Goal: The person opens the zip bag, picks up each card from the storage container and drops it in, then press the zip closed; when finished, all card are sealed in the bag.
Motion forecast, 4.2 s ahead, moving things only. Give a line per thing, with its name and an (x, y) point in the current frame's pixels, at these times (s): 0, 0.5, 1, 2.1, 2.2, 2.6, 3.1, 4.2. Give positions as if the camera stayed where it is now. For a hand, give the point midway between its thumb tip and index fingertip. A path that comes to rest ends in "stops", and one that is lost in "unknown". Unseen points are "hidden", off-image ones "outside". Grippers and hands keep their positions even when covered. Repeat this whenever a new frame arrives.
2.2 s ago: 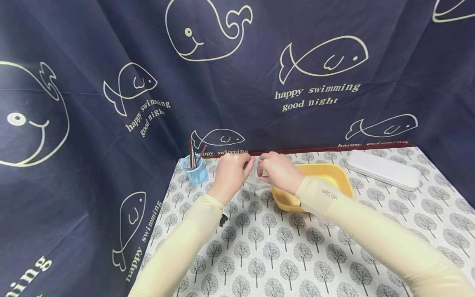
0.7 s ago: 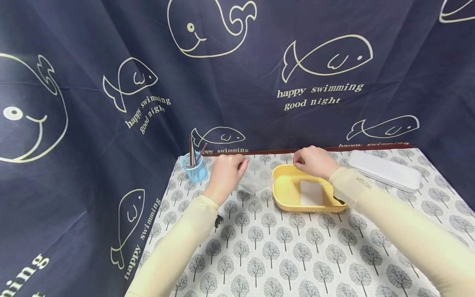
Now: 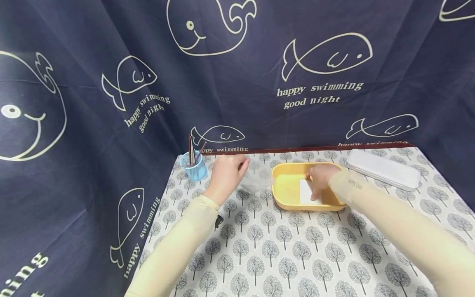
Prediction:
right hand: (315, 189) (314, 192) (312, 187) (316, 183) (317, 183) (317, 180) stops

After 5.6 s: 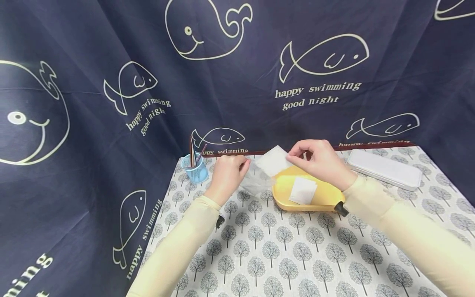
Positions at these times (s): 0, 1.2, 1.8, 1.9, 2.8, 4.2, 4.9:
white card: (273, 162) (258, 177) (255, 180) (255, 180) hidden hidden hidden
right hand: (294, 159) (272, 173) (265, 179) (265, 179) (261, 180) (290, 159) (309, 185)

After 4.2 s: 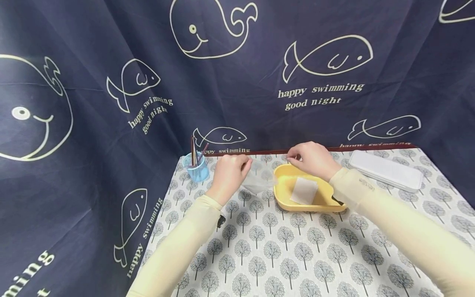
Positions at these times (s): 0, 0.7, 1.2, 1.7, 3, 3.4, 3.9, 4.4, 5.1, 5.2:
white card: (304, 191) (303, 192) (301, 192) (302, 191) (305, 184) (306, 175) (303, 160) (289, 150) (275, 165) (272, 168)
right hand: (293, 160) (310, 185) (311, 193) (309, 188) (315, 175) (315, 167) (315, 155) (306, 145) (290, 160) (288, 162)

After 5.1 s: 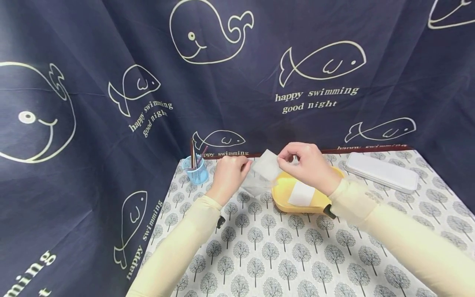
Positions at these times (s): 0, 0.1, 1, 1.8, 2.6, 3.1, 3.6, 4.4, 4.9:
white card: (268, 165) (265, 168) (258, 179) (257, 182) hidden hidden hidden hidden hidden
right hand: (286, 161) (284, 163) (275, 174) (266, 180) (264, 181) (272, 170) (301, 169) (309, 196) (308, 200)

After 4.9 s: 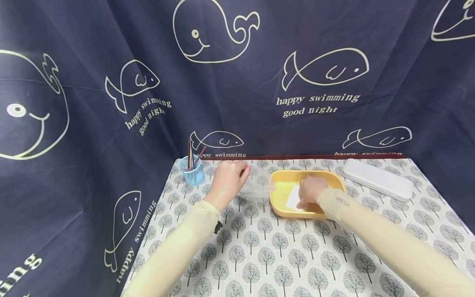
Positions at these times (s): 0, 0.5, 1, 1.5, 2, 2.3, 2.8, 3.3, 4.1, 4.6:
white card: (296, 198) (297, 198) (299, 194) (298, 177) (293, 159) (284, 162) (273, 172) (262, 182) (256, 186) hidden
right hand: (306, 205) (307, 201) (309, 184) (311, 169) (310, 155) (301, 156) (288, 166) (275, 175) (263, 182) (262, 184)

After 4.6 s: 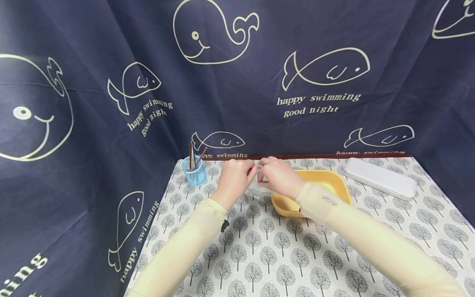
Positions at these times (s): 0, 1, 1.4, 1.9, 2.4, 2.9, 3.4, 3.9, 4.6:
clear plastic zip bag: (258, 186) (255, 181) (256, 179) (252, 178) (250, 184) (245, 191) (245, 195) stops
left hand: (260, 167) (255, 164) (252, 165) (243, 167) (242, 178) (240, 179) (244, 179) (248, 182) (243, 182)
right hand: (263, 184) (267, 180) (276, 181) (272, 169) (268, 171) (257, 180) (250, 181) (251, 182) (254, 182)

